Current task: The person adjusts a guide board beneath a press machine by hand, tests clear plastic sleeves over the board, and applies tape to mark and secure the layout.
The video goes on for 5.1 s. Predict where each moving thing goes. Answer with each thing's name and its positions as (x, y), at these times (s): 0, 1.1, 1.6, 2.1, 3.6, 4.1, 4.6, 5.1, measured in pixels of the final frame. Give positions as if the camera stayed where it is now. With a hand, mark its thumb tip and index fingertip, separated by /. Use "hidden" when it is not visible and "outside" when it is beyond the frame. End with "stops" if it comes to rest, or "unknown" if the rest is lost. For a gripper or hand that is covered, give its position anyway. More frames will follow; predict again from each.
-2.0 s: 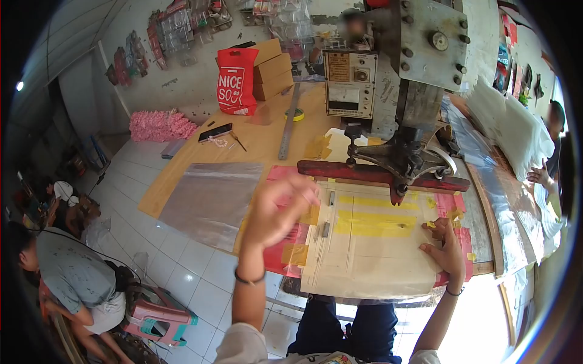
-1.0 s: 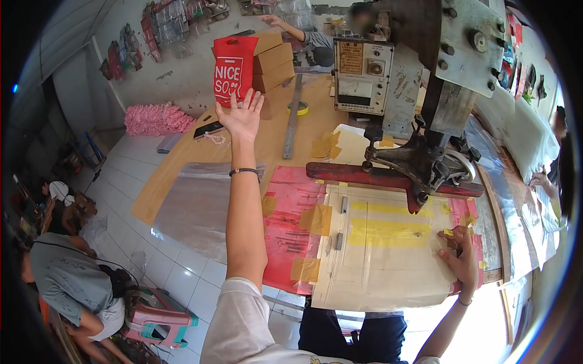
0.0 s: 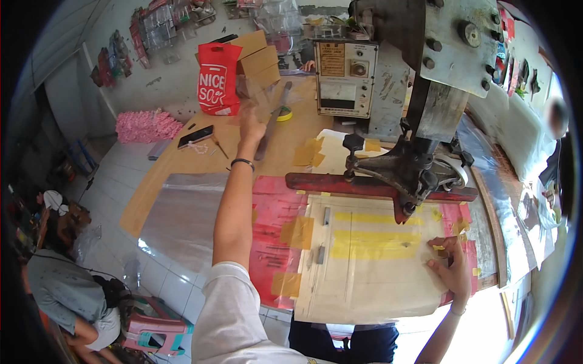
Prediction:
clear plastic sleeve: (260, 98) (227, 77) (114, 116) (392, 340) (525, 191) (513, 250) (455, 323) (407, 315)
small piece of yellow tape: (438, 248) (438, 246) (439, 246) (460, 246) hidden (546, 260) (497, 311) (392, 360)
left hand: (262, 123)/(256, 107) (212, 47)/(201, 39) unknown
right hand: (430, 264)/(444, 248) (430, 264)/(440, 244) (433, 262)/(442, 245) (453, 264)/(465, 248) unknown

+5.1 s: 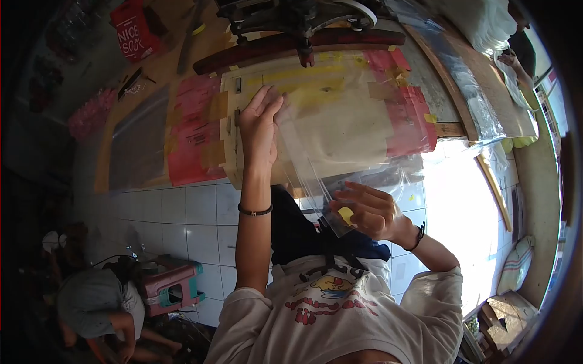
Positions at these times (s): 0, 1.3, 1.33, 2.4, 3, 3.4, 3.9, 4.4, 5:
clear plastic sleeve: (342, 155) (327, 45) (326, 39) (337, 60) (345, 150) (358, 154) (373, 157) (429, 144) (425, 95)
small piece of yellow tape: (346, 216) (436, 7) (439, 3) outside (438, 96) (488, 124) (522, 140) (483, 103) (430, 70)
left hand: (276, 99)/(270, 86) (257, 42)/(266, 36) (253, 36)/(263, 30) (275, 11)/(284, 19) (267, 147)/(268, 143) (285, 159)/(275, 126) (282, 156)/(267, 124) (304, 134)/(313, 104) (303, 123)/(312, 104)
right hand: (340, 217)/(357, 218) (408, 28)/(437, 16) (412, 22)/(440, 11) (429, 27)/outside (419, 139)/(445, 104) (463, 173)/(491, 133) (492, 177)/(520, 151) (516, 185)/(542, 164) (513, 108)/(530, 81)

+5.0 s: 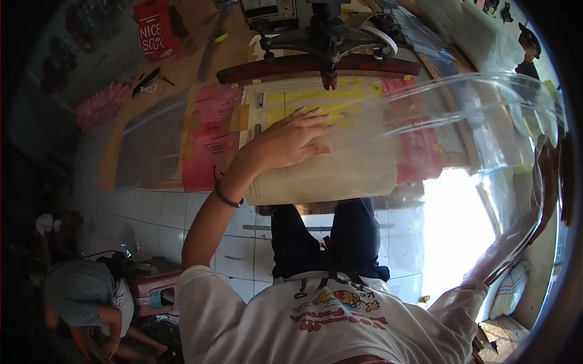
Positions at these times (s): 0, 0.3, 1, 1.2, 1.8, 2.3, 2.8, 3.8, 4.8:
clear plastic sleeve: (437, 127) (346, 162) (345, 148) (345, 152) (330, 151) (335, 155) (336, 152) (351, 151) (332, 155)
small piece of yellow tape: (442, 103) (419, 90) (408, 74) (409, 75) (415, 85) (420, 93) (423, 91) (429, 92) (411, 92)
left hand: (323, 145)/(332, 127) (267, 158)/(260, 138) (304, 140)/(282, 112) (307, 139)/(286, 108) (281, 159)/(252, 137) (295, 161)/(272, 141) (296, 159)/(272, 139) (310, 159)/(283, 137) (294, 161)/(264, 146)
right hand: (514, 141)/(533, 115) (408, 121)/(421, 93) (392, 108)/(411, 77) (394, 117)/(412, 85) (399, 120)/(415, 90) (408, 127)/(423, 98) (406, 122)/(424, 94) (409, 127)/(427, 95) (397, 129)/(412, 96)

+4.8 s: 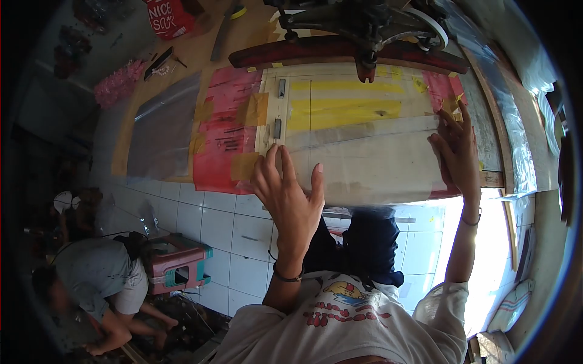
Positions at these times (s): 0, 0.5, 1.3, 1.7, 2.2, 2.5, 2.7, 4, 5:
clear plastic sleeve: (363, 164) (376, 166) (387, 156) (387, 156) (383, 156) (382, 161) (382, 165) (371, 163) (375, 157)
small piece of yellow tape: (459, 97) (463, 93) (475, 79) (459, 82) (454, 82) (454, 80) (453, 80) (452, 92) (461, 93)
left hand: (318, 168)/(283, 148) (336, 166)/(308, 136) (329, 136)/(301, 102) (321, 133)/(298, 105) (315, 136)/(306, 116) (331, 133)/(313, 113) (331, 131)/(313, 108) (294, 168)/(292, 142) (306, 164)/(295, 142)
right hand: (438, 137)/(459, 101) (445, 138)/(464, 97) (457, 108)/(472, 84) (448, 114)/(461, 88) (440, 119)/(453, 88) (442, 121)/(453, 86) (440, 121)/(451, 86) (437, 131)/(455, 96) (437, 131)/(459, 98)

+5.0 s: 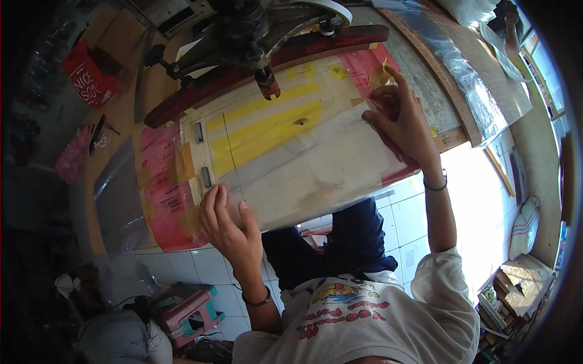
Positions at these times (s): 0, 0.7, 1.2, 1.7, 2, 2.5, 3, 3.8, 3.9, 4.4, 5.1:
clear plastic sleeve: (305, 173) (317, 174) (342, 172) (105, 151) (73, 126) (121, 105) (118, 110) (102, 70) (126, 76) (131, 87) (128, 94)
small piece of yellow tape: (384, 64) (391, 53) (510, 62) (460, 71) (420, 92) (417, 95) (434, 95) (429, 95) (428, 96) (427, 97) (370, 106)
left hand: (241, 203)/(223, 187) (277, 177)/(248, 132) (300, 217)/(301, 205) (67, 214)/(74, 206) (65, 159)/(68, 155) (113, 118)/(113, 112) (105, 125)/(102, 123) (76, 98)/(74, 95) (96, 103)/(88, 102) (106, 104)/(101, 95) (308, 137)/(293, 121)
right hand: (370, 115)/(385, 70) (376, 123)/(395, 61) (423, 151)/(497, 64) (458, 106)/(466, 73) (418, 112)/(422, 94) (420, 110)/(423, 96) (435, 107)/(438, 96) (431, 110)/(434, 99) (431, 109)/(434, 98) (431, 107)/(430, 99) (316, 129)/(316, 122)

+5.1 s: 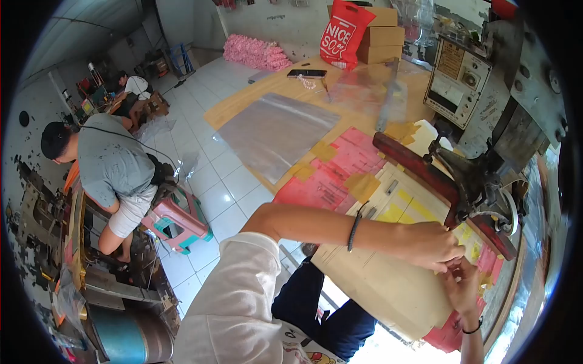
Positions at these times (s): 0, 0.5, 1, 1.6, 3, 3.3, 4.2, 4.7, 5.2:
small piece of yellow tape: (468, 289) (445, 262) (446, 261) hidden hidden hidden (338, 348) (465, 309) (480, 307)
left hand: (441, 271)/(447, 256) (437, 268)/(437, 259) (437, 267)/(438, 261) (435, 267)/(436, 266) (294, 358)/(290, 348) (293, 353)/(291, 345) (331, 347)/(331, 341) (373, 309)/(373, 305) (397, 283)/(403, 273)
right hand: (442, 270)/(446, 267) (444, 265)/(448, 266) (445, 264)/(449, 264) (443, 266)/(447, 266) (308, 354)/(313, 351) (305, 351)/(310, 347) (345, 356)/(350, 350) (462, 319)/(465, 320) (478, 314)/(479, 316)

